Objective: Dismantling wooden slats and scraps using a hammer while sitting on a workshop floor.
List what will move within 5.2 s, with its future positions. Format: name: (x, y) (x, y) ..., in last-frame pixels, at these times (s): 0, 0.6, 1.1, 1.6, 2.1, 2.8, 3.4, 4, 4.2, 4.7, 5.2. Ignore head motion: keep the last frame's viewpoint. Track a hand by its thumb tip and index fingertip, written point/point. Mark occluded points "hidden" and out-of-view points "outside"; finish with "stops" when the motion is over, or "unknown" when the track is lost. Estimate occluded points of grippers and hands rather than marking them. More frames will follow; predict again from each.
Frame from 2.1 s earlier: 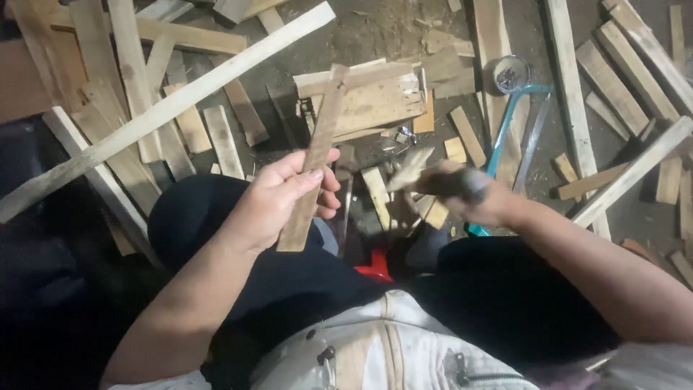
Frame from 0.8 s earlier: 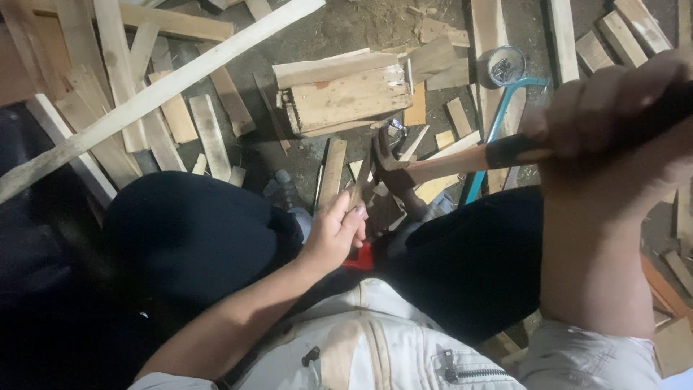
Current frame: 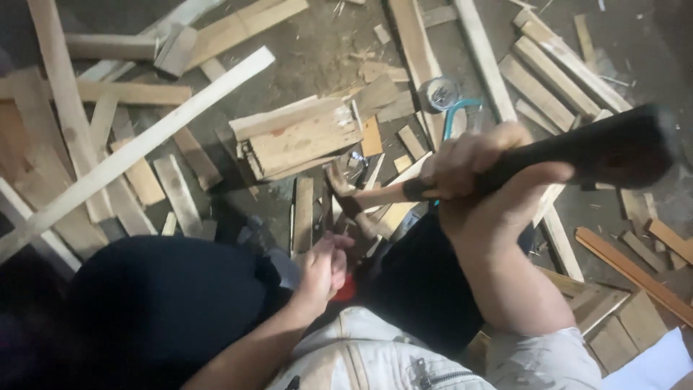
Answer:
claw hammer with orange and black handle: (444, 184) (429, 208) (379, 222) (375, 232) (377, 239) (438, 200) (411, 228) (391, 266) (385, 266) (400, 259) (412, 249)
thin brown wooden slat: (328, 225) (329, 234) (329, 235) (330, 236) (332, 237) (339, 236) (338, 242) (335, 265) (333, 263) (338, 261) (342, 248)
left hand: (329, 236)/(353, 249) (329, 244)/(350, 257) (330, 244)/(348, 255) (330, 245)/(348, 257) (331, 245)/(352, 259) (332, 250)/(353, 265) (336, 251)/(366, 271) (333, 260)/(349, 292) (332, 259)/(344, 287) (339, 259)/(356, 266) (339, 260)/(349, 279)
right hand: (556, 179)/(479, 178) (465, 205)/(441, 204) (442, 226)/(441, 226) (436, 258)/(436, 253) (442, 281)/(438, 257) (546, 149)/(523, 160) (504, 203)/(495, 221) (458, 271)/(462, 274) (457, 272)/(457, 273) (492, 264)/(480, 263) (510, 261)/(498, 252)

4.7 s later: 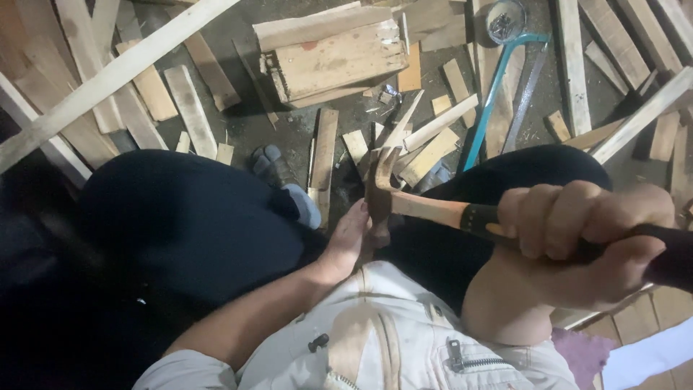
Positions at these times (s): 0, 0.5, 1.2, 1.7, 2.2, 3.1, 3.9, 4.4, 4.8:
claw hammer with orange and black handle: (480, 219) (499, 208) (502, 192) (495, 203) (542, 190) (512, 202) (510, 204) (511, 206) (487, 206)
thin brown wooden slat: (366, 206) (373, 193) (346, 209) (330, 198) (339, 133) (384, 58) (371, 73) (360, 74) (346, 70)
left hand: (368, 204)/(384, 214) (370, 206)/(377, 226) (368, 204)/(381, 165) (347, 184)/(369, 181) (241, 92)/(385, 126) (408, 60)/(402, 83) (384, 63)/(396, 91) (369, 58)/(384, 91) (353, 50)/(374, 71)
right hand: (641, 244)/(593, 236) (681, 245)/(627, 226) (639, 300)/(548, 255) (650, 339)/(551, 278) (686, 219)/(660, 218) (679, 169)/(674, 184) outside/(659, 188) outside/(656, 205) outside/(602, 213)

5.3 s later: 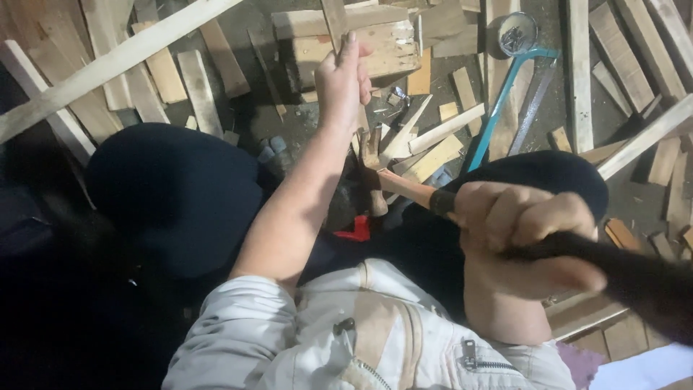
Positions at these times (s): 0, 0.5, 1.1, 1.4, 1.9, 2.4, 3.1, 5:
claw hammer with orange and black handle: (449, 205) (428, 233) (488, 250) (521, 239) (513, 243) (559, 229) (619, 198) hidden
thin brown wooden slat: (343, 54) (343, 60) (383, 53) (368, 50) (361, 51) (395, 153) hidden hidden
left hand: (350, 36)/(375, 53) (345, 32)/(369, 50) (396, 63)/(389, 97) (378, 44)/(373, 99) (369, 40)/(368, 89) (419, 139)/(431, 141) (509, 52)/(491, 70) (206, 154)/(186, 145)
right hand: (593, 286)/(523, 244) (503, 335)/(470, 282) (679, 348)/(589, 285) outside/(638, 271) outside/(614, 294) outside/(669, 284) outside/(666, 240) unknown

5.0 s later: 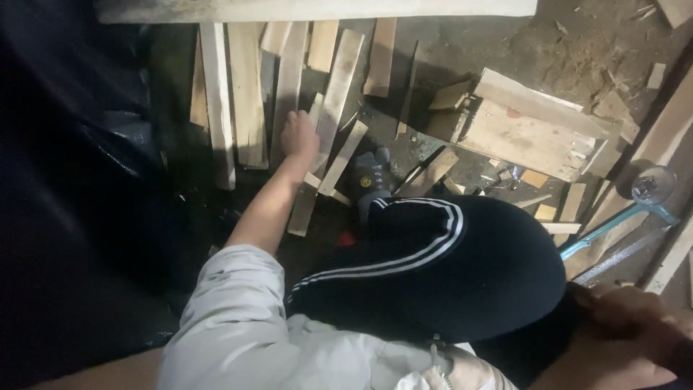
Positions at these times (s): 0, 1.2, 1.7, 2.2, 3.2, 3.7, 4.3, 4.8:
claw hammer with orange and black handle: hidden (463, 251) (548, 298) stops
pale split wooden slat: (309, 130) hidden (619, 187) (575, 143) (613, 171) (658, 190) (651, 276) (618, 277)
short flat tan wooden slat: (343, 158) hidden (675, 281) (658, 254) (659, 250) (655, 252) (628, 264) (610, 270)

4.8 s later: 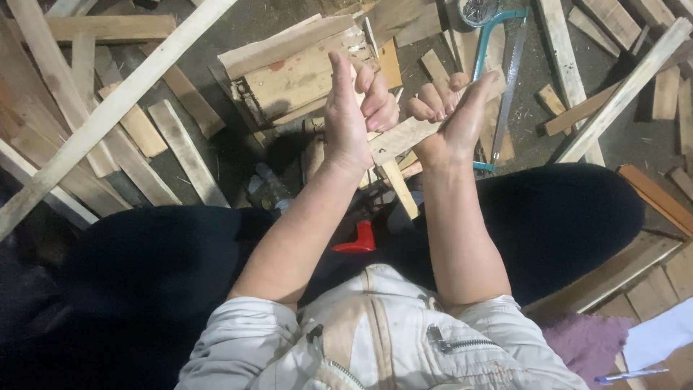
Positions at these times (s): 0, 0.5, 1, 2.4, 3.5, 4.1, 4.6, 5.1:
claw hammer with orange and black handle: (379, 184) (379, 184) (384, 185) (477, 174) (476, 172) (410, 278) (513, 220) (508, 201)
pale split wooden slat: (375, 139) (348, 104) (298, 101) (340, 128) (339, 102) (327, 92) (352, 145) (370, 133)
short flat tan wooden slat: (435, 119) (403, 73) (314, 112) (353, 128) (397, 97) (365, 157) hidden hidden
left hand: (330, 55)/(359, 96) (331, 56)/(360, 71) (252, 31)/(316, 33) (304, 28)/(339, 83) (317, 27)/(351, 49) (305, 2)/(317, 27) (370, 71)/(375, 101) (362, 74)/(394, 85)
right hand: (495, 70)/(459, 93) (444, 84)/(409, 84) (354, 193)/(353, 193) (683, 146)/(586, 116) (653, 151)/(565, 164) (501, 305)/(496, 303) (688, 295)/(625, 255) (626, 238)/(592, 236)

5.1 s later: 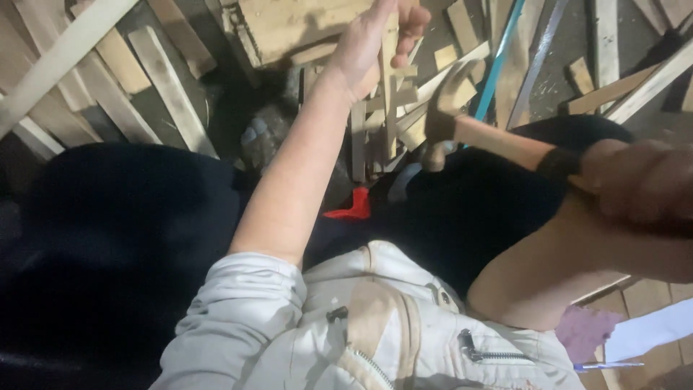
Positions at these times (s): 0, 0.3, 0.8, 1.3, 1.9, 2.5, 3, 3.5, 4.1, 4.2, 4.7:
claw hammer with orange and black handle: (558, 166) (546, 156) (606, 164) (632, 152) (654, 147) (613, 152) (619, 157) (661, 145) (622, 135) (597, 150) (566, 157)
pale split wooden slat: (390, 74) (408, 59) (419, 99) (423, 105) (437, 82) (436, 71) hidden hidden hidden hidden hidden
left hand: outside/(427, 16) outside/(456, 27) (456, 21)/(478, 51) (465, 42)/(471, 67) (454, 61)/(438, 94) (446, 64)/(442, 63) (469, 40)/(468, 48) outside/(498, 4) (427, 60)/(420, 65) (402, 72)/(409, 65) (361, 132)/(350, 133)
right hand: outside/(644, 218) outside/(652, 189) outside/(666, 183) outside outside outside/(677, 222) outside outside outside outside/(692, 195) (682, 190)/(620, 200)

